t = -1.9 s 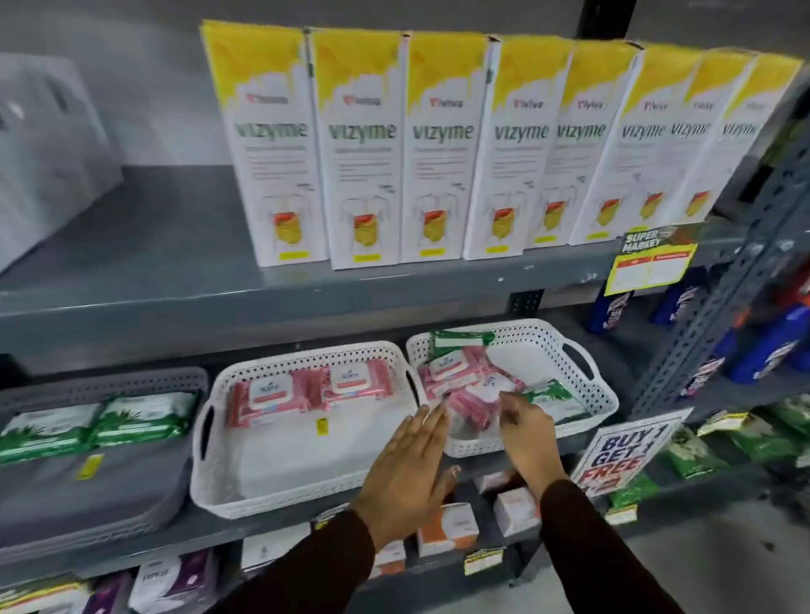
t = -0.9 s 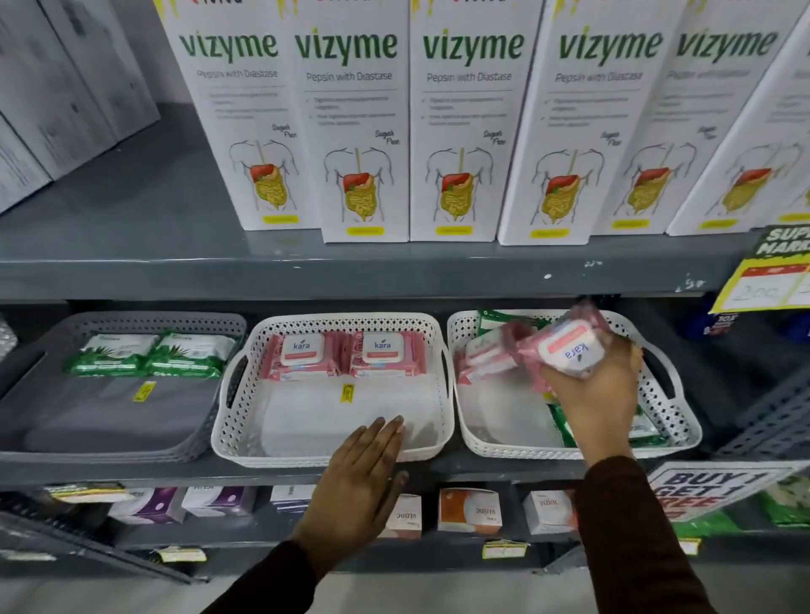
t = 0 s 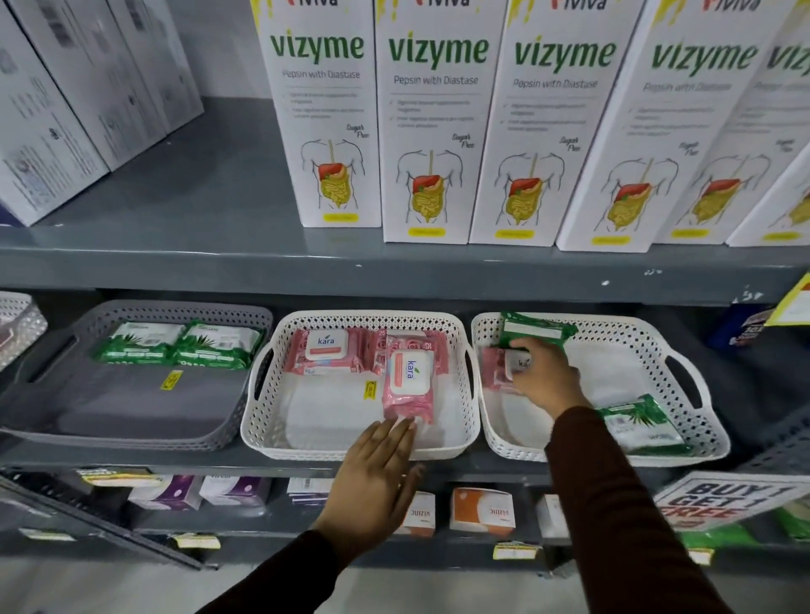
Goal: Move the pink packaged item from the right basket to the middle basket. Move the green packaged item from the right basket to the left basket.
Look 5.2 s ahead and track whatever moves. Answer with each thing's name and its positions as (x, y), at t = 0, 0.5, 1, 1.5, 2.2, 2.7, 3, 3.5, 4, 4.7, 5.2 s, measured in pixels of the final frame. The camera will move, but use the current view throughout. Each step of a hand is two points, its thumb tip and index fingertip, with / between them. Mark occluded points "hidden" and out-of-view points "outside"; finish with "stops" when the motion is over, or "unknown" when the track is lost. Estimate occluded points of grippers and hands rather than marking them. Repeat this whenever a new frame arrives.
pink Kara wipes pack: (509, 368) (525, 359) (345, 356) (335, 378) stops
green and white wipes pack: (639, 427) (639, 427) (639, 427) (639, 427) (585, 411) (527, 379) (446, 328) (183, 342) (202, 372) stops
green and white wipes pack: (535, 330) (535, 330) (535, 330) (535, 330) (535, 330) (535, 330) (535, 330) (535, 330) (535, 330) (531, 336) (508, 385)
left hand: (420, 467)/(415, 426) (416, 468)/(418, 430) (293, 456)/(306, 425) (330, 456)/(337, 436) (515, 465)/(519, 430) (482, 472)/(486, 425) (327, 466)/(325, 422) (125, 453)/(138, 427) (255, 471)/(252, 421) (454, 474)/(434, 415) (449, 479)/(436, 425)
right hand: (505, 379)/(510, 345) (505, 372)/(546, 364) (317, 361)/(364, 332) (370, 362)/(374, 357) (542, 411)/(555, 413) (513, 401)/(554, 364) (424, 357)/(463, 312) (179, 381)/(197, 345) (286, 353)/(284, 341) (509, 363)/(528, 325) (508, 405)/(515, 359)

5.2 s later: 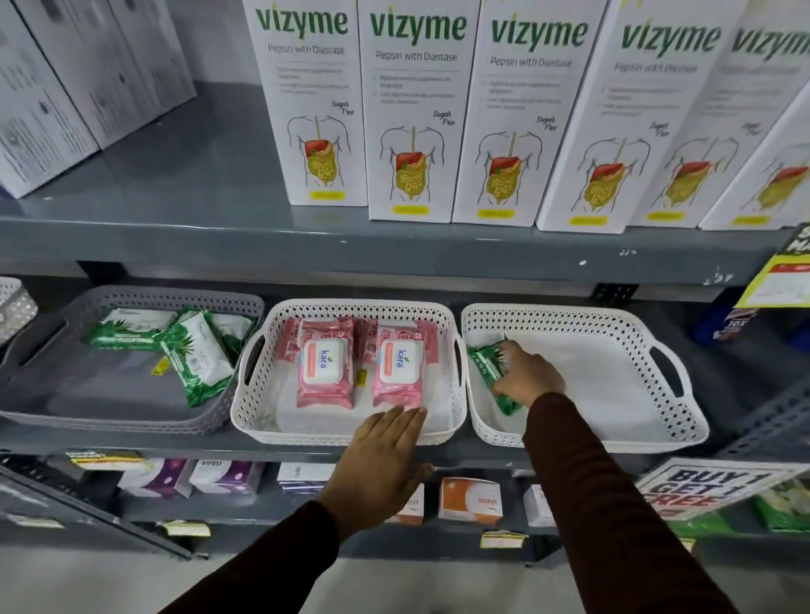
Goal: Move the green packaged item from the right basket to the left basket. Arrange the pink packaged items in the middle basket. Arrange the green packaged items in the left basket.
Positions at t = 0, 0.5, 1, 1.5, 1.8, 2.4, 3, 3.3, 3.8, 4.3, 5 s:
pink Kara wipes pack: (399, 366) (399, 366) (399, 366) (399, 366) (399, 366) (399, 366) (385, 387) (392, 390) (387, 377) (387, 377) (402, 376)
pink Kara wipes pack: (325, 366) (325, 366) (325, 366) (325, 366) (325, 366) (325, 366) (327, 397) (322, 399) (327, 376) stops
green and white wipes pack: (496, 373) (438, 325) (447, 319) (178, 336) (110, 345) (118, 351) (118, 351) (118, 351) (118, 351) (118, 351) (108, 335)
left hand: (434, 461)/(423, 409) (281, 446)/(284, 416) (268, 441)/(279, 414) (114, 435)/(125, 408) (67, 436)/(91, 407) (225, 390)/(238, 376) (311, 414)/(322, 372) (305, 412)/(304, 375) (320, 394)/(323, 349) (339, 348)/(326, 318) (123, 373)/(141, 350)
right hand: (495, 392)/(503, 348) (449, 324)/(459, 312) (441, 332)/(460, 311) (169, 343)/(196, 321) (124, 363)/(110, 351) (328, 353)/(333, 345) (371, 410)/(374, 369) (393, 413)/(385, 360) (405, 394)/(378, 353) (380, 348)/(395, 320) (185, 361)/(193, 343)

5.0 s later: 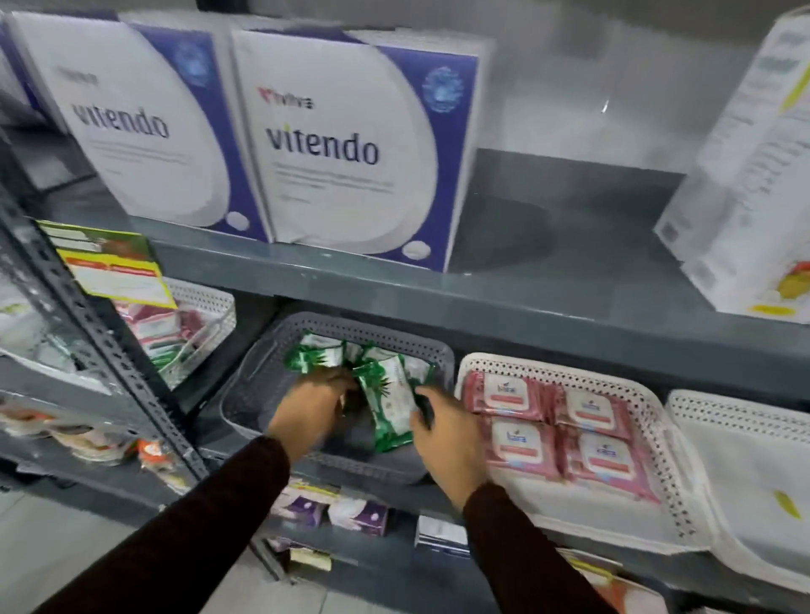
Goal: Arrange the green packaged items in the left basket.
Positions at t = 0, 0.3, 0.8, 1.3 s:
green and white wipes pack: (390, 400) (384, 392) (376, 413) (374, 408)
green and white wipes pack: (316, 363) (329, 381) (321, 399) (325, 397)
left hand: (341, 408)/(355, 387) (299, 375)/(345, 360) (283, 393)/(314, 364) (333, 357)/(335, 334)
right hand: (416, 411)/(417, 392) (371, 409)/(394, 377) (398, 427)/(364, 398) (358, 371)/(374, 345)

